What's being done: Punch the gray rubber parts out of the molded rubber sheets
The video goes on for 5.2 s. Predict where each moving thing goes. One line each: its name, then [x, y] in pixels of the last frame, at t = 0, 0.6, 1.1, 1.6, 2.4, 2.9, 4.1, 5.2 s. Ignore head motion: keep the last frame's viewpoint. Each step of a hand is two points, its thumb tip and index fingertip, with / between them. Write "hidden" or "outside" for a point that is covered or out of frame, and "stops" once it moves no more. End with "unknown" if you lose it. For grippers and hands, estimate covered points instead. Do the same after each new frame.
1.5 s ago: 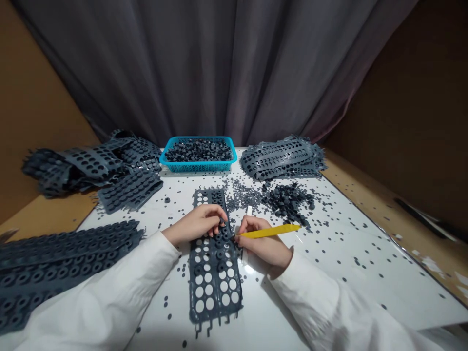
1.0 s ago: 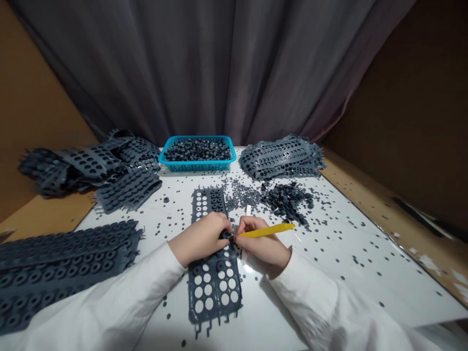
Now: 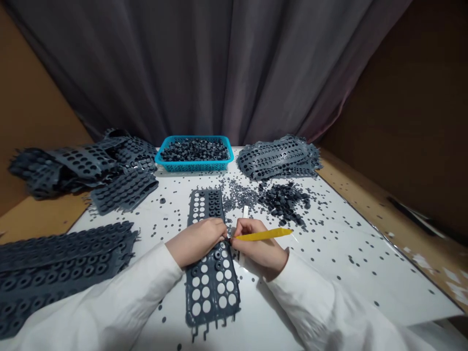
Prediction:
yellow craft knife: [263, 235] [264, 230] [261, 231] [264, 229] [261, 231] [264, 223] stops
left hand: [223, 235]/[224, 241] [222, 242]/[225, 241] [222, 240]/[223, 243] [221, 241]/[223, 242] [222, 222]/[224, 228] [206, 213]/[215, 212] [212, 218]/[220, 224] [222, 234]/[225, 231]
right hand: [233, 243]/[238, 240] [234, 240]/[238, 239] [232, 240]/[236, 239] [234, 239]/[238, 237] [231, 240]/[236, 238] [234, 230]/[239, 228] [231, 229]/[240, 228] [233, 221]/[233, 212]

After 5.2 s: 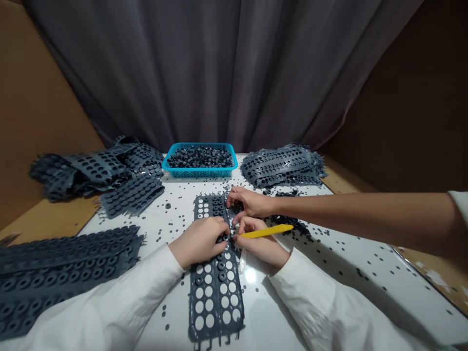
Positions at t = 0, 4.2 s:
yellow craft knife: [265, 232] [223, 268]
partly punched gray rubber sheet: [215, 267] [66, 257]
left hand: [226, 241]/[228, 238] [26, 254]/[30, 254]
right hand: [236, 228]/[237, 219] [203, 218]/[199, 206]

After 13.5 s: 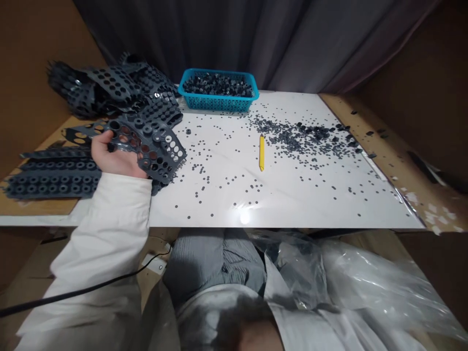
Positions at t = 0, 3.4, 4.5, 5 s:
yellow craft knife: [262, 152] [262, 151] [352, 126] [339, 127]
partly punched gray rubber sheet: [146, 142] hidden [109, 166] [109, 166]
right hand: outside [264, 148]/[269, 152] [365, 106]/[353, 121] [348, 119]/[343, 124]

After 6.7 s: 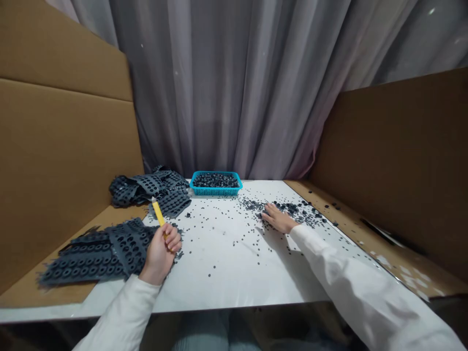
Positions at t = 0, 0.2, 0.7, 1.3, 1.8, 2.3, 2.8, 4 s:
yellow craft knife: [161, 220] [171, 226] [167, 226] [164, 227] [165, 231] [162, 232] [159, 231] [223, 258]
left hand: [170, 223]/[166, 233] [177, 225]/[173, 237] [176, 226]/[172, 238] [174, 227]/[169, 238] [174, 228]/[168, 240] [171, 229]/[165, 242] [169, 229]/[164, 243] [228, 253]/[225, 278]
right hand: [259, 213]/[260, 205] [225, 231]/[226, 215] [262, 221]/[262, 209] [253, 219]/[250, 204] [250, 211]/[253, 203] [204, 220]/[204, 210] [213, 216]/[215, 206] [230, 237]/[224, 228]

